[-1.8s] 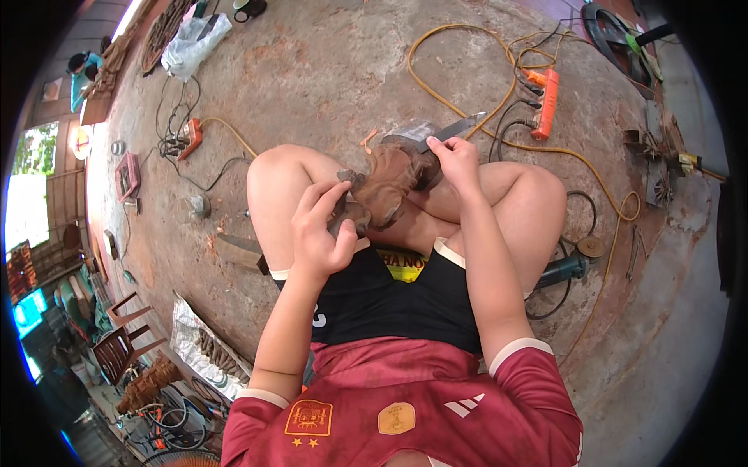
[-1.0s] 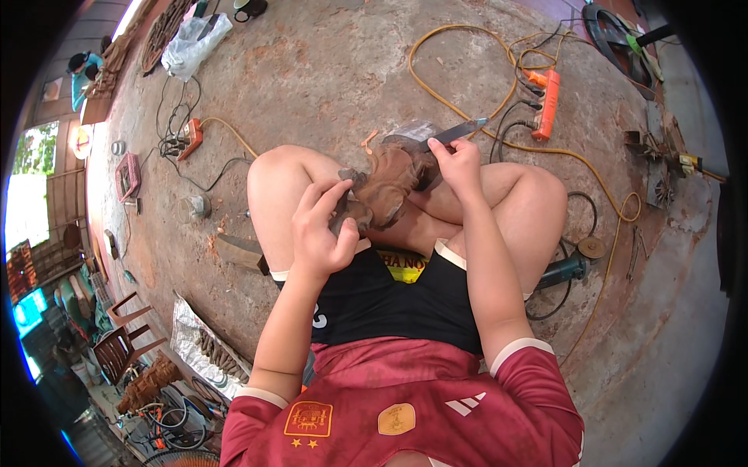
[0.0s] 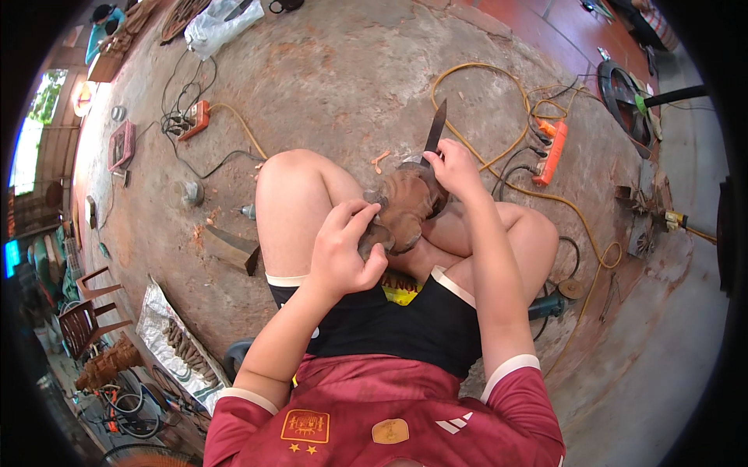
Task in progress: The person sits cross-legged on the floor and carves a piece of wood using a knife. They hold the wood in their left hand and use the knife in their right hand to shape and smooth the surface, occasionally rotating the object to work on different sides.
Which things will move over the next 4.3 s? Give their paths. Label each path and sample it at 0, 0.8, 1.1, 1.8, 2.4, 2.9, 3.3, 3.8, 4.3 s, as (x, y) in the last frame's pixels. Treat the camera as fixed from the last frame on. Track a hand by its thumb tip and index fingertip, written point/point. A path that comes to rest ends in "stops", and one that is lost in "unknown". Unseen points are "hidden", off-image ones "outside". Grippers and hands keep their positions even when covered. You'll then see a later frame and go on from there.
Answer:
carved wooden statue: (404, 210) (405, 206) (406, 206) (413, 170) (411, 124) (396, 121) (421, 110) (413, 133) (354, 129)
flat steel carving knife: (435, 132) (437, 134) (420, 129) (503, 173) (468, 163) (469, 157) (473, 156) (475, 159) (458, 158)
left hand: (377, 247)/(375, 208) (380, 249)/(380, 208) (386, 248)/(383, 208) (369, 137)/(370, 124) (382, 56)/(378, 77) (340, 48)/(341, 79) (390, 72)/(384, 56) (364, 79)/(366, 59) (267, 79)/(268, 67)
right hand: (426, 154)/(437, 156) (426, 155)/(433, 161) (417, 154)/(425, 153) (480, 169)/(477, 174) (454, 164)/(454, 170) (452, 157)/(451, 155) (454, 156)/(452, 160) (461, 161)/(459, 168) (443, 166)/(444, 173)

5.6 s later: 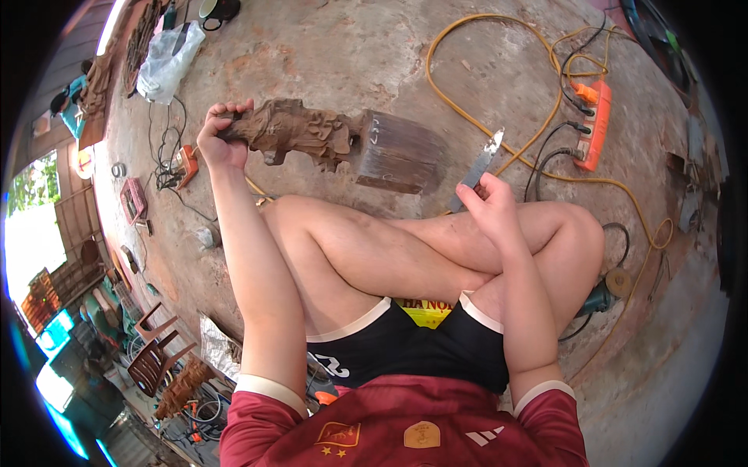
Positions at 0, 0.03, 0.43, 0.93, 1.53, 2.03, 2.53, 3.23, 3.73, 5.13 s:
carved wooden statue: (337, 139) (334, 138) (339, 137) (340, 137) (344, 133) (344, 125) (342, 124) (340, 131) (393, 149) (450, 180)
flat steel carving knife: (478, 169) (477, 169) (481, 170) (496, 167) (499, 162) (498, 161) (493, 164) (486, 153) (483, 149) (512, 144)
left hand: (224, 123)/(221, 109) (224, 122)/(220, 108) (230, 119)/(223, 107) (274, 96)/(269, 82) (266, 86)/(263, 77) (255, 99)/(249, 93) (253, 98)/(248, 91) (255, 98)/(246, 86) (342, 150)/(338, 113) (410, 210)/(416, 179)
right hand: (458, 185)/(461, 190) (458, 185)/(461, 190) (464, 178)/(465, 179) (477, 170)/(477, 165) (483, 165)/(484, 165) (480, 168)/(481, 165) (476, 171)/(476, 170) (449, 159)/(447, 150) (446, 150)/(438, 144) (469, 158)/(466, 173)

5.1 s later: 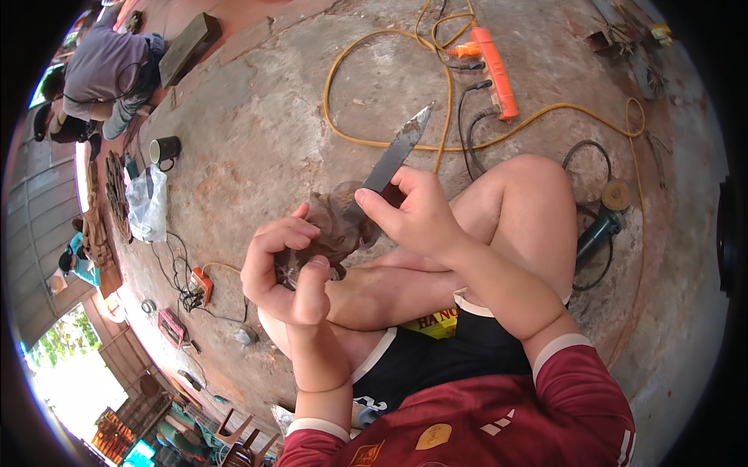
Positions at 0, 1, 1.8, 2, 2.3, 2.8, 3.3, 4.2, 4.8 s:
carved wooden statue: (334, 226) (299, 232) (296, 223) (295, 220) (290, 226) (291, 224) (292, 224) (296, 225) (289, 234)
flat steel carving knife: (392, 159) (380, 174) (364, 183) (359, 195) (349, 198) (362, 195) (362, 202) (361, 189) (341, 203)
left hand: (317, 262)/(306, 242) (242, 252)/(225, 238) (235, 230)/(224, 209) (222, 235)/(209, 218) (215, 250)/(202, 236) (217, 245)/(206, 230) (223, 249)/(209, 233) (235, 250)/(218, 230) (237, 266)/(219, 237)
right hand: (359, 195)/(369, 205) (350, 193)/(352, 202) (346, 187)/(354, 208) (331, 205)/(339, 223) (327, 206)/(333, 222) (332, 209)/(339, 225) (331, 213)/(336, 229) (331, 202)/(336, 221) (322, 214)/(331, 233)

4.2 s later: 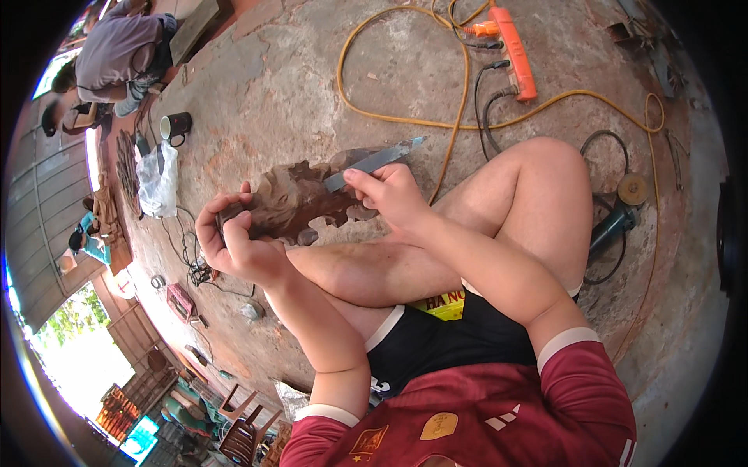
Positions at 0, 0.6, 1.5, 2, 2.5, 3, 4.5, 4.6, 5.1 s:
flat steel carving knife: (373, 162) (352, 176) (360, 169) (367, 159) (366, 167) (369, 170) (368, 190) (369, 190) (376, 186)
left hand: (240, 220)/(224, 200) (242, 236)/(225, 207) (243, 236)/(227, 208) (246, 236)/(229, 207) (243, 236)/(226, 206) (243, 228)/(225, 203) (223, 219)/(211, 207) stops
right hand: (341, 174)/(345, 194) (331, 186)/(340, 206) (331, 186)/(343, 206) (338, 174)/(347, 194) (338, 183)/(350, 204) (340, 180)/(346, 195) (335, 202)/(340, 209) (339, 201)/(345, 208) (346, 196)/(350, 201)

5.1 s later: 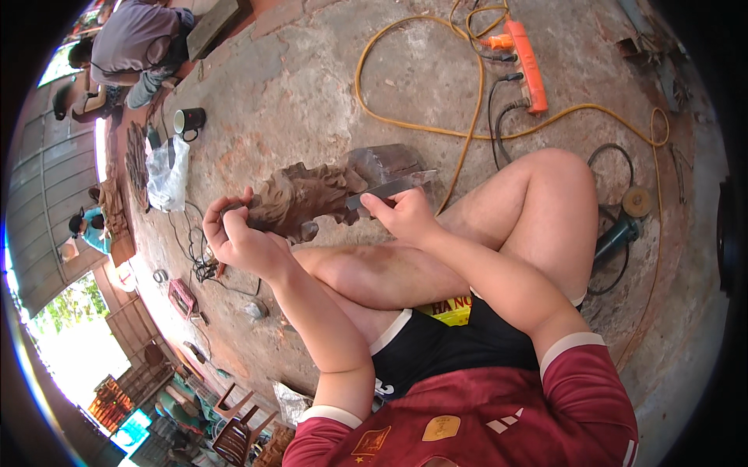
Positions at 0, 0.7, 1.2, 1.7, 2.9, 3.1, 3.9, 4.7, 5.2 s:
carved wooden statue: (325, 191) (322, 193) (319, 193) (319, 194) (343, 234) (349, 229) (382, 257) (394, 251) (388, 254)
flat steel carving knife: (390, 189) (392, 189) (387, 191) (377, 197) (502, 168) (505, 174) (435, 177) (407, 191) (407, 179)
left hand: (237, 212)/(227, 200) (235, 214)/(226, 202) (232, 216)/(224, 203) (236, 220)/(225, 208) (320, 228)/(298, 232) (317, 225)/(298, 228) (409, 308)/(407, 311) (436, 313)/(434, 316) (425, 314)/(422, 317)
right hand: (361, 198)/(364, 203) (363, 198)/(366, 201) (362, 199)/(366, 202) (355, 210)/(362, 210) (471, 169)/(474, 184) (473, 177)/(477, 193) (414, 204)/(423, 206) (406, 226)/(405, 215) (399, 212)/(399, 206)

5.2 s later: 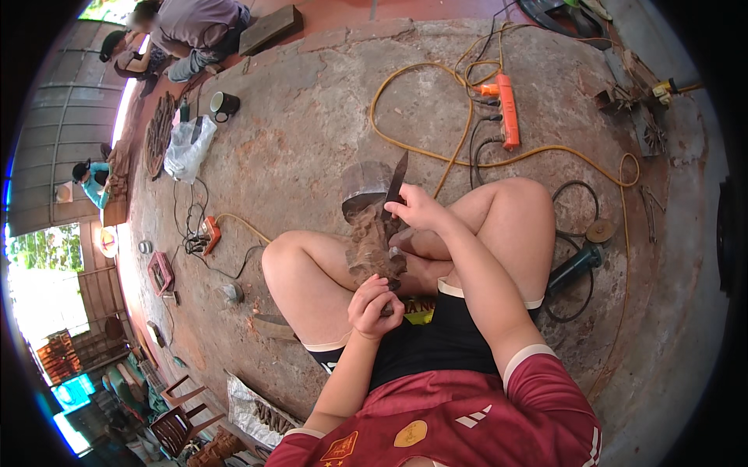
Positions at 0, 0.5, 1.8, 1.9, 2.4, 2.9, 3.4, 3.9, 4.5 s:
flat steel carving knife: (396, 184) (391, 191) (400, 185) (399, 189) (389, 184) (378, 192) (384, 184) (383, 183) (376, 191)
right hand: (386, 210)/(386, 207) (381, 214)/(382, 211) (390, 208)/(392, 208) (389, 210)/(392, 210) (385, 213)/(386, 211) (381, 219)/(380, 215) (380, 212)/(378, 208) (378, 212)/(377, 208) (375, 217)/(371, 209)

